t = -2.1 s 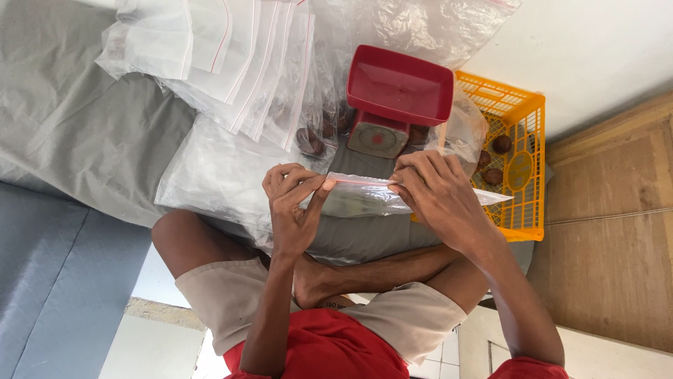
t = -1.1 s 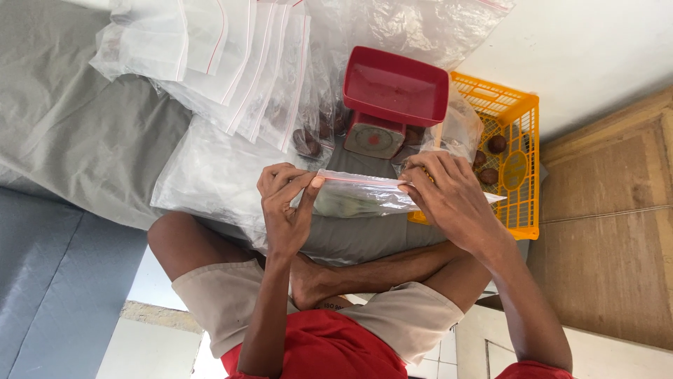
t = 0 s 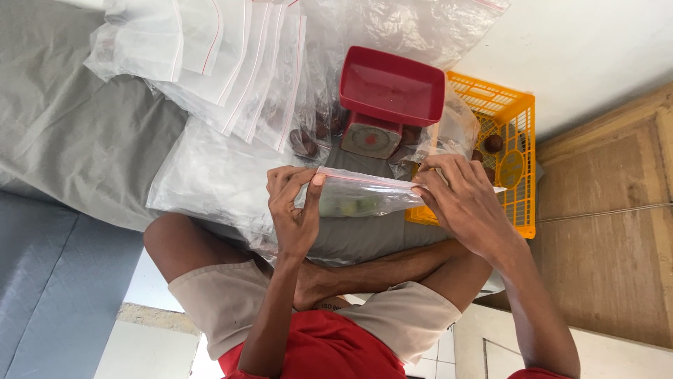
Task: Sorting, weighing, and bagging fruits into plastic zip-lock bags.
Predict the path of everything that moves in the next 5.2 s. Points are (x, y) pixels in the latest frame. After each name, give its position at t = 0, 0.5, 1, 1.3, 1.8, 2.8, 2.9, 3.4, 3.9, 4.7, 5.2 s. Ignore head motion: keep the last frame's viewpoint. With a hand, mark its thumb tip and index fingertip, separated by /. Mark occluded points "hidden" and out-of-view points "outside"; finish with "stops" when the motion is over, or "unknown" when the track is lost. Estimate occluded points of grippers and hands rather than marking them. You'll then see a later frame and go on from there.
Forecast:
zip-lock bag of green fruits: (366, 196) (365, 195) (373, 194) (371, 194) (372, 195) (375, 195) (375, 195) (375, 193) (376, 194) (396, 229) (389, 229)
left hand: (316, 174)/(326, 169) (311, 173)/(320, 169) (323, 173)/(327, 174) (316, 174)/(325, 172) (313, 173)/(321, 172) (309, 173)/(314, 172) (306, 172)/(311, 170) (301, 170)/(306, 170) (297, 166)/(303, 173) (352, 187)/(356, 189) (356, 192)/(355, 200)
right hand: (419, 188)/(423, 186) (423, 189)/(430, 187) (433, 184)/(435, 182) (434, 193)/(435, 189) (446, 193)/(450, 191) (478, 202)/(479, 191) (481, 201)/(481, 190) (490, 204)/(492, 196) (493, 206)/(495, 195) (375, 194)/(376, 185) (364, 202)/(361, 204)

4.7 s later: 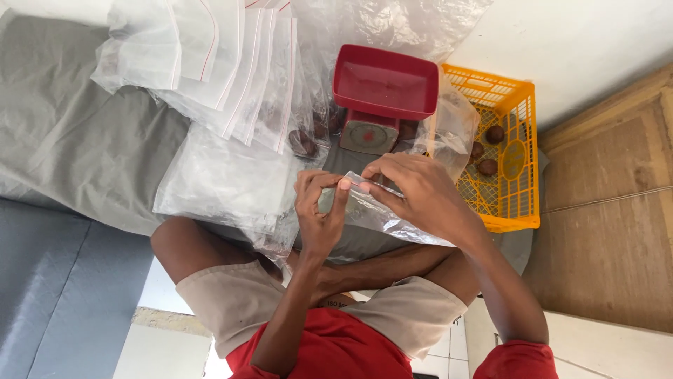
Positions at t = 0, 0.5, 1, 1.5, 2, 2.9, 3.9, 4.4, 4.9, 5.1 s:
zip-lock bag of green fruits: (387, 219) (381, 220) (369, 214) (368, 217) (367, 218) (360, 220) (366, 217) (367, 214) (370, 220) (369, 220)
left hand: (342, 180)/(347, 182) (347, 185)/(347, 193) (328, 184)/(333, 192) (334, 182)/(333, 200) (331, 181)/(336, 201) (315, 182)/(326, 205) (333, 185)/(328, 204) (337, 186)/(335, 195) (341, 189)/(336, 206) (339, 188)/(332, 209)
right hand: (364, 186)/(365, 176) (354, 195)/(353, 196) (341, 187)/(345, 191) (341, 192)/(346, 195) (344, 186)/(349, 200) (333, 195)/(340, 202) (342, 191)/(348, 201) (346, 190)/(349, 198) stops

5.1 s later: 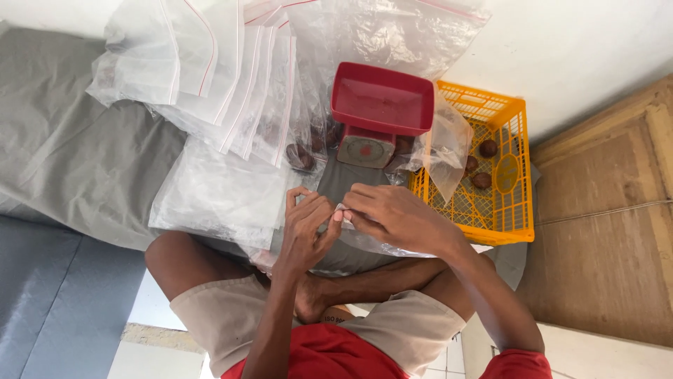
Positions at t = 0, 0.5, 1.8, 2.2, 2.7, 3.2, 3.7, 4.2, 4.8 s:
zip-lock bag of green fruits: (370, 240) (360, 237) (343, 222) (349, 225) (349, 227) (349, 225) (350, 225) (357, 219) (358, 220)
left hand: (340, 208)/(332, 228) (336, 204)/(327, 223) (342, 244)/(322, 239) (318, 240)/(308, 251) (271, 229)/(287, 236) (327, 265)/(313, 252) (263, 268)/(292, 242) (348, 241)/(331, 228) (337, 242)/(327, 230)
right hand: (349, 213)/(352, 221) (342, 212)/(345, 216) (344, 236)/(351, 235) (350, 247)/(350, 251) (366, 242)/(364, 240) (345, 253)/(348, 251) (374, 242)/(373, 240) (353, 236)/(364, 241) (360, 239)/(366, 244)

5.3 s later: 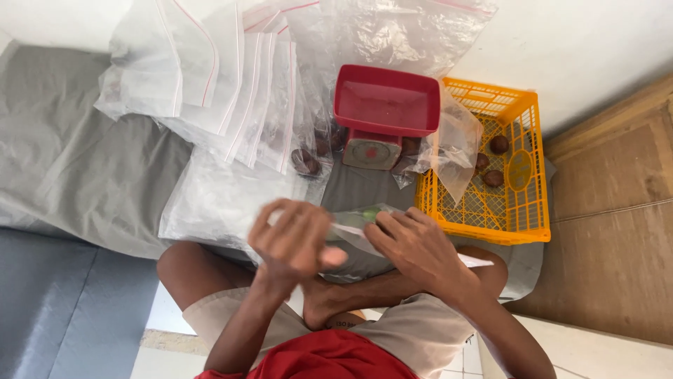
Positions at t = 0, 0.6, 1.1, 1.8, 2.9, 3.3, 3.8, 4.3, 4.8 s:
zip-lock bag of green fruits: (362, 228) (370, 230) (368, 232) (367, 234) (371, 233) (377, 234) (378, 238) stops
left hand: (344, 261)/(321, 231) (370, 276)/(346, 254) (359, 278)/(335, 261) (347, 267)/(318, 252) (382, 264)/(359, 262) (378, 265)/(355, 260) (384, 280)/(347, 262) (382, 276)/(345, 259) (384, 277)/(336, 261)
right hand: (367, 236)/(376, 236) (376, 251)/(371, 253) (381, 256)/(377, 260) (386, 256)/(395, 258) (393, 261)/(392, 259) (404, 261)/(404, 261) (413, 265)/(412, 262) (424, 267)/(440, 269) (434, 264)/(449, 268)

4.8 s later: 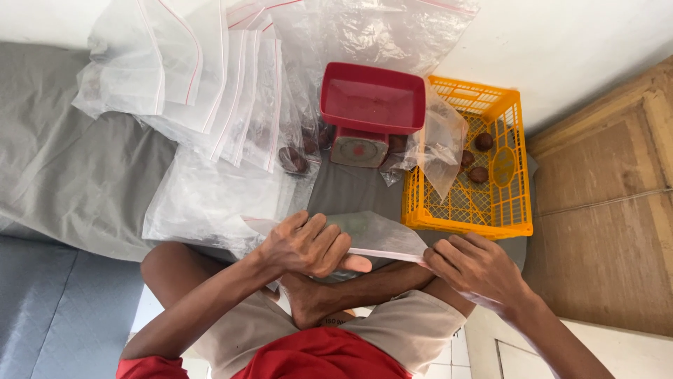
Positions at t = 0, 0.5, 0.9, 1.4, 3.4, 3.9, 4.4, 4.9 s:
zip-lock bag of green fruits: (371, 235) (372, 237) (371, 239) (376, 230) (87, 55) stops
left hand: (371, 270)/(324, 255) (371, 272)/(322, 255) (375, 278)/(321, 257) (351, 218)/(337, 220) (214, 70)/(200, 38) (359, 213)/(367, 202) (414, 213)/(419, 199) (404, 212)/(410, 201)
right hand: (422, 256)/(436, 260) (432, 260)/(446, 261) (438, 261)/(456, 264) (448, 236)/(471, 248) (456, 214)/(467, 213) (447, 203)/(448, 199) (475, 147)/(504, 127) (436, 169)/(448, 157)

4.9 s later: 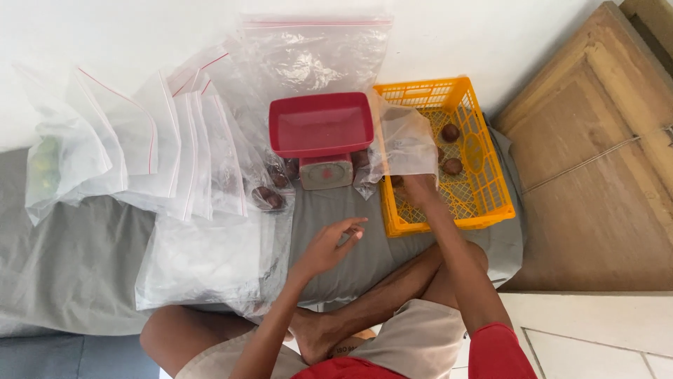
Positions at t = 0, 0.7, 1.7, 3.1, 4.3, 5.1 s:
round brown fruit: (396, 181) (409, 186) (351, 168) (303, 119) (348, 122) (343, 116)
left hand: (362, 233)/(367, 221) (386, 217)/(389, 204) (353, 164)/(347, 151) (308, 123)/(307, 108) (353, 137)/(349, 108) (337, 129)/(340, 108)
right hand: (392, 181)/(402, 165) (398, 187)/(408, 180) (414, 203)/(404, 199) (421, 186)/(430, 168) (456, 174)/(462, 163) (462, 183)/(454, 157)

